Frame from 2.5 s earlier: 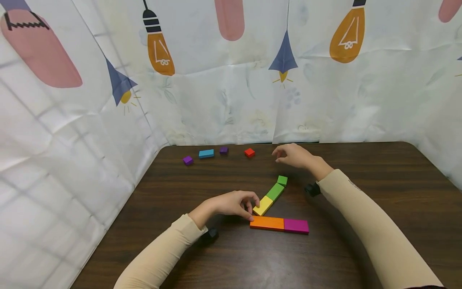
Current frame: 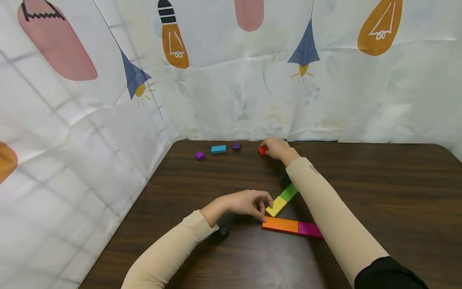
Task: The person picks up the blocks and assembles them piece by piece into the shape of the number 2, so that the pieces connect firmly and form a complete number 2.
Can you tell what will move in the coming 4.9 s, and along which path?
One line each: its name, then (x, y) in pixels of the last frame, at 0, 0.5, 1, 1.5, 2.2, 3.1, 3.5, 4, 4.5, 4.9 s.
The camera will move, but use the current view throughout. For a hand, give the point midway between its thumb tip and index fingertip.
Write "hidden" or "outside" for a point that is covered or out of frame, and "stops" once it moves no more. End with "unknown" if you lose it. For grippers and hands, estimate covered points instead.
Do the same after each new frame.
small red cube: (263, 150) (265, 150) (267, 149) (270, 148) (279, 150) (284, 161) (288, 164) (292, 167) (295, 169) (297, 170)

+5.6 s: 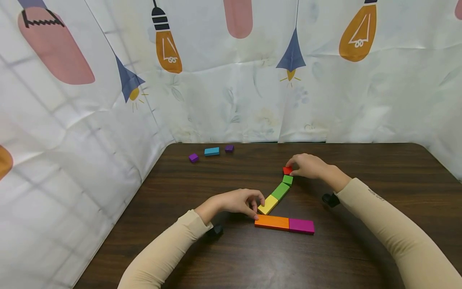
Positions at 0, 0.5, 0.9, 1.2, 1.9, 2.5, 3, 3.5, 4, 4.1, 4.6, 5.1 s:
left hand: (254, 214) (254, 215) (255, 214) (254, 215) (255, 214) (254, 215) (246, 198) (227, 172) (221, 156) (221, 154) (223, 148) (223, 146)
right hand: (284, 172) (284, 173) (286, 173) (286, 173) (286, 174) (287, 171) (290, 175) (288, 195) (285, 211) stops

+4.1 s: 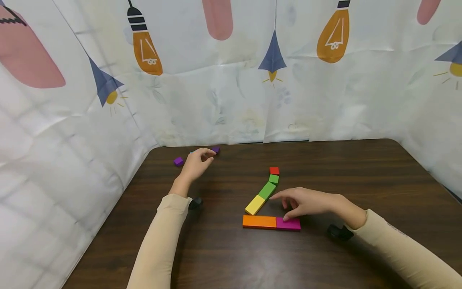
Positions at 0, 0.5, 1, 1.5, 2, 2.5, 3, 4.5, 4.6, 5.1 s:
small dark purple cube: (217, 150) (217, 150) (216, 149) (217, 149) (217, 150) (217, 150) (220, 149) (235, 153) (237, 153) (245, 154)
left hand: (206, 157) (209, 151) (208, 149) (209, 148) (207, 149) (207, 149) (211, 148) (228, 152) (229, 153) (237, 155)

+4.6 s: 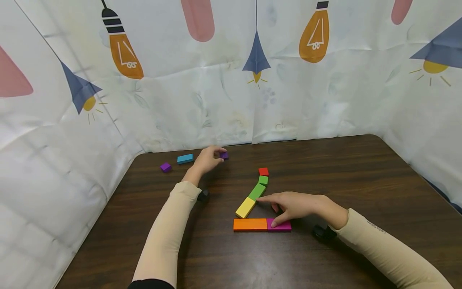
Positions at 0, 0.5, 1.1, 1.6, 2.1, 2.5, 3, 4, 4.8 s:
small dark purple cube: (224, 156) (233, 157) (242, 159) (248, 162) (250, 162) (252, 163) stops
left hand: (217, 156) (226, 158) (236, 159) (242, 163) (244, 163) (246, 164) (248, 165) stops

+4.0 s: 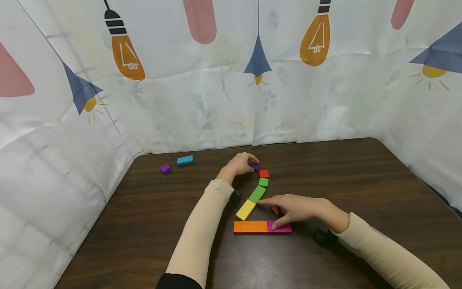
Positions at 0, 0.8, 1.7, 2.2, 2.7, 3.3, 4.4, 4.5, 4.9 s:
left hand: (249, 168) (249, 168) (249, 169) (248, 168) (235, 160) (216, 159) (180, 156) stops

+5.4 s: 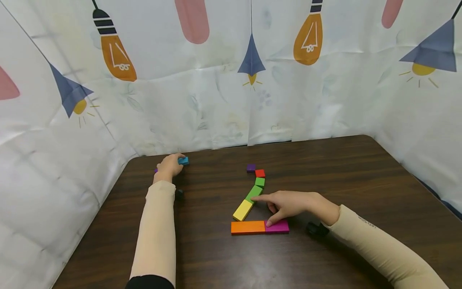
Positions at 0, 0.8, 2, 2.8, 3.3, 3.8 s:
light blue rectangular block: (183, 161) (183, 162) (195, 164) (204, 164) (207, 165) (213, 166)
left hand: (174, 161) (173, 160) (188, 162) (197, 164) (201, 164) (206, 166)

